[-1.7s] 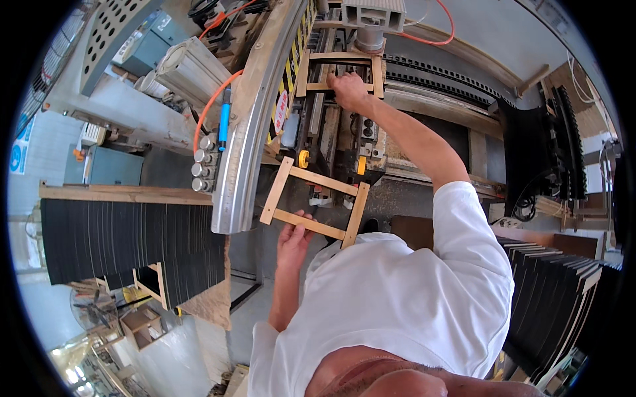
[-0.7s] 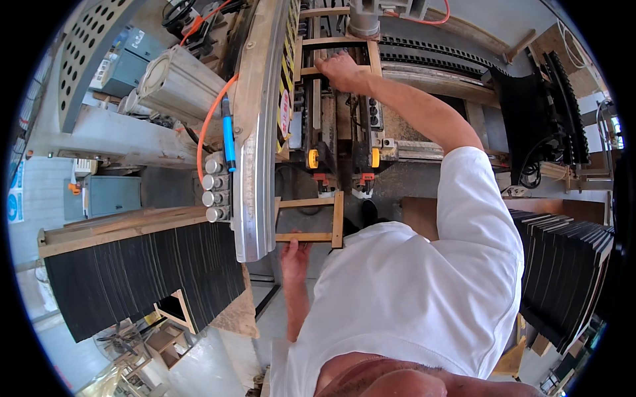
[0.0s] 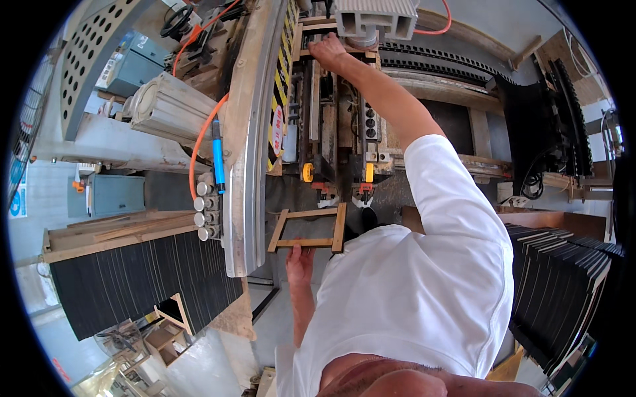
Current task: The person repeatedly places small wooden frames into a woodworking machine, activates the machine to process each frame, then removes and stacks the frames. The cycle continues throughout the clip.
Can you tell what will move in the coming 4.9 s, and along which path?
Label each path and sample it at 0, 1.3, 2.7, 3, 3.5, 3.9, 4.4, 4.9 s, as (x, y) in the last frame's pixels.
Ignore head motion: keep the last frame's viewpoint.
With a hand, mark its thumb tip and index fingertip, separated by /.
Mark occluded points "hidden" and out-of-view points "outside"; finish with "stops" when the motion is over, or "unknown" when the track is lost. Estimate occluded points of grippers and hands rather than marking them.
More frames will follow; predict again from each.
small wooden frame: (309, 228) (319, 229) (172, 318) (171, 295) (168, 312) stops
small wooden frame: (333, 42) (320, 36) hidden hidden hidden hidden (330, 37) (330, 37)
left hand: (296, 246)/(298, 238) (313, 243)/(313, 239) (171, 337)/(170, 331) (168, 309)/(167, 310) (192, 303)/(175, 298) (208, 297)/(193, 294) (349, 216)/(344, 203) (336, 74)/(338, 77)
right hand: (325, 56)/(318, 50) (321, 46)/(312, 42) (304, 71)/(304, 59) (328, 174)/(325, 166) (337, 222)/(335, 215) (464, 263)/(472, 255) (579, 318)/(587, 309) (565, 336)/(578, 329)

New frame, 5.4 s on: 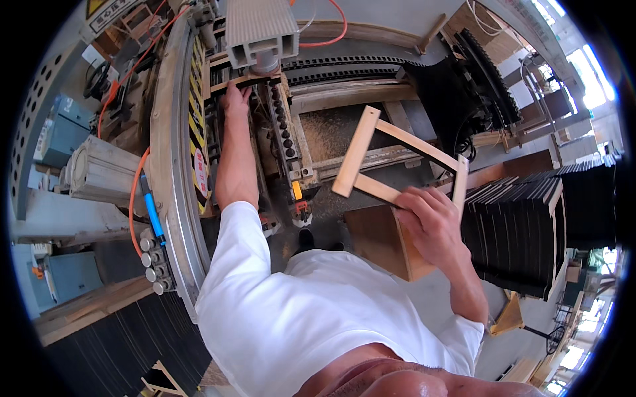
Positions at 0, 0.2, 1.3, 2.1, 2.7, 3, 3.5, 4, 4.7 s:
small wooden frame: (237, 72) (242, 93) (272, 215) (247, 269) (252, 266) (255, 269) (237, 297) outside (157, 380)
small wooden frame: (402, 167) (352, 134) (240, 103) (231, 71) (225, 73) (225, 71) (231, 61) (204, 86) hidden
left hand: (231, 82)/(235, 86) (235, 105)/(238, 110) (268, 240)/(262, 228) (241, 293)/(237, 284) (251, 286)/(247, 280) (257, 285)/(253, 281) (247, 314)/(242, 308) outside (171, 383)/(160, 386)
right hand: (404, 213)/(403, 200) (359, 169)/(355, 161) (247, 118)/(241, 112) (234, 79)/(230, 78) (232, 80)/(227, 82) (232, 80)/(227, 81) (237, 74)/(231, 72) (207, 88)/(203, 78) (272, 265)/(267, 260)

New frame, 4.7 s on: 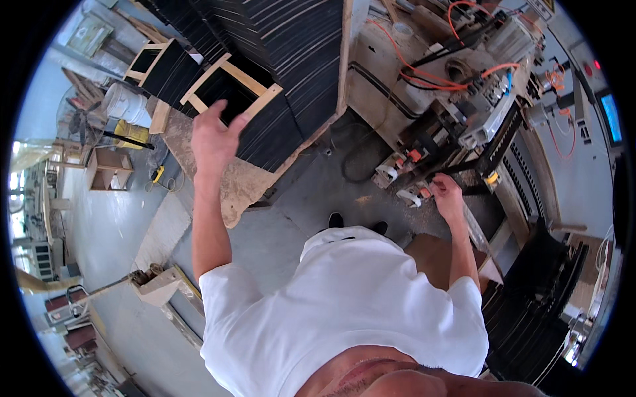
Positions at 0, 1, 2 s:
small wooden frame: hidden (544, 129) (517, 96)
small wooden frame: hidden (543, 374) (562, 267)
left hand: (240, 114)/(220, 102) (426, 191)/(427, 180) (505, 92)/(496, 98)
right hand: (434, 185)/(436, 179) (561, 333)/(567, 334) (536, 284)/(546, 279)

